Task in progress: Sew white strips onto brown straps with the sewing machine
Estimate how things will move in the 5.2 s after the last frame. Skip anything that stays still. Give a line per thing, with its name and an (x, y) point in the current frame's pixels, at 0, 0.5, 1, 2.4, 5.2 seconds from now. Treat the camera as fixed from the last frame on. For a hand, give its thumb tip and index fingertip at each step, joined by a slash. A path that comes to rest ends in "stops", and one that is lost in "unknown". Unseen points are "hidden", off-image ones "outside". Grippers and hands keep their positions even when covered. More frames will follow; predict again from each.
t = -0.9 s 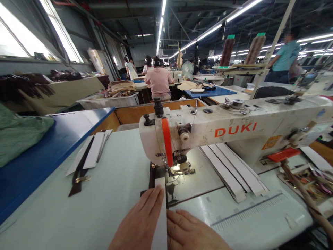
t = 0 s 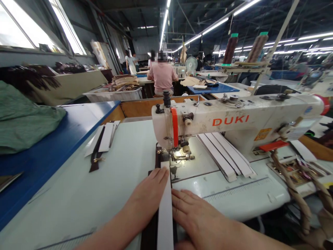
brown zipper strap with white strip: (164, 212) (164, 217) (166, 218) (172, 195) (170, 188)
left hand: (160, 184)/(168, 174) (160, 183)/(169, 173) (165, 185)/(170, 176) (169, 174)/(175, 164) (164, 242)/(183, 228)
right hand: outside/(160, 207) (172, 204)/(172, 202) (171, 197)/(174, 197) (177, 183)/(174, 180) (198, 229)/(188, 226)

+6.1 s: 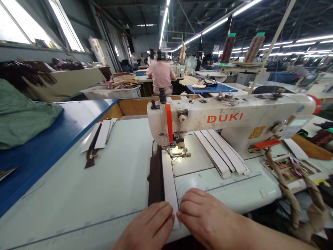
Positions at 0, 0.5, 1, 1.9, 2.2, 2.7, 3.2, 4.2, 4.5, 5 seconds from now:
brown zipper strap with white strip: (163, 184) (162, 186) (161, 168) (159, 149) (150, 143) (144, 149) (139, 160) (140, 192) (140, 191) (150, 182)
right hand: (184, 224)/(180, 223) (181, 221)/(179, 220) (179, 198)/(178, 198) (174, 165)/(171, 165) (176, 166)/(172, 167) (177, 165)/(174, 168) (179, 167)/(176, 170) (157, 200)/(147, 182) (149, 207)/(144, 194) (215, 158)/(215, 156)

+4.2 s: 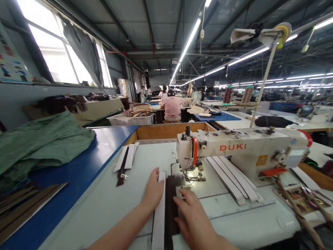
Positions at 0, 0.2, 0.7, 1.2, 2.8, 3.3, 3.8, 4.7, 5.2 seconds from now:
brown zipper strap with white strip: (165, 212) (165, 210) (172, 203) (175, 204) (172, 208) (167, 213) (164, 222) (170, 229) (172, 234)
white strip: (241, 178) (241, 178) (241, 178) (238, 171) hidden (173, 210) (173, 222) (172, 223) (176, 232)
left hand: (162, 178)/(162, 171) (166, 187)/(170, 178) (171, 197)/(176, 184) (174, 195)/(176, 184) (169, 210)/(174, 190) (167, 208)/(167, 183) (167, 203)/(174, 200) (163, 206)/(173, 194) (168, 212)/(178, 201)
right hand: (181, 221)/(172, 202) (174, 228)/(169, 214) (230, 182)/(230, 180) (243, 182)/(242, 180) unknown

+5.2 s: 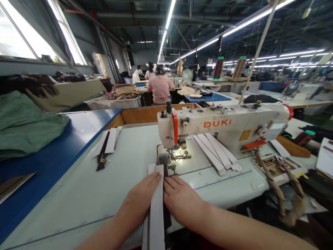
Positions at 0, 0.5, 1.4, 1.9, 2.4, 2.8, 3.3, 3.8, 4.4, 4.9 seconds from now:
brown zipper strap with white strip: (155, 208) (162, 203) (162, 189) (162, 189) (162, 190) (162, 196) (162, 203) (166, 188) (166, 186) (168, 190)
white strip: (157, 207) (167, 201) (166, 190) (167, 189) (167, 190) (168, 196) (168, 201) (171, 187) (172, 185) (174, 189)
left hand: (151, 190)/(162, 179) (160, 184)/(169, 176) (158, 186)/(169, 175) (157, 187)/(170, 174) (158, 185)/(169, 175) (160, 182)/(169, 176) (164, 183)/(171, 176) (167, 171)/(174, 166) (169, 166)/(175, 162) (170, 179)/(174, 170)
right hand: (163, 201)/(159, 189) (169, 218)/(162, 194) (168, 206)/(160, 195) (170, 204)/(162, 192) (169, 204)/(162, 194) (171, 198)/(170, 196) (171, 195)/(172, 193) (172, 179)/(174, 180) (172, 176)/(175, 177) (181, 178)/(175, 174)

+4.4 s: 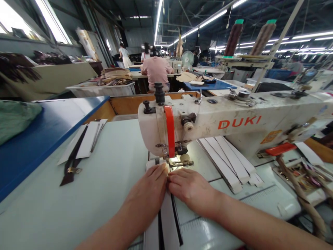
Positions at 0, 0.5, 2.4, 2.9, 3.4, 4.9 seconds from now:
brown zipper strap with white strip: (159, 210) (161, 218) (161, 207) (162, 207) (161, 208) (161, 210)
white strip: (168, 208) (170, 216) (172, 207) stops
left hand: (164, 180)/(172, 172) (165, 202)/(170, 185) unknown
right hand: (167, 193)/(172, 193) (180, 196)/(172, 191) outside/(185, 249) outside outside outside

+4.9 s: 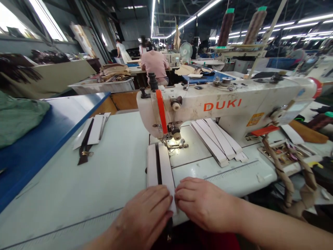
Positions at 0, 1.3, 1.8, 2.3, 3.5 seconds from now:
brown zipper strap with white strip: (159, 178) (159, 176) (157, 175) (156, 157) (141, 158)
white strip: (167, 176) (166, 176) (166, 174) (164, 157) (147, 156)
left hand: (168, 203)/(174, 194) (162, 219)/(172, 210) unknown
right hand: (181, 209)/(180, 212) (182, 211)/(175, 209) (178, 207)/(179, 206) (175, 177)/(174, 178) (171, 162)/(167, 162)

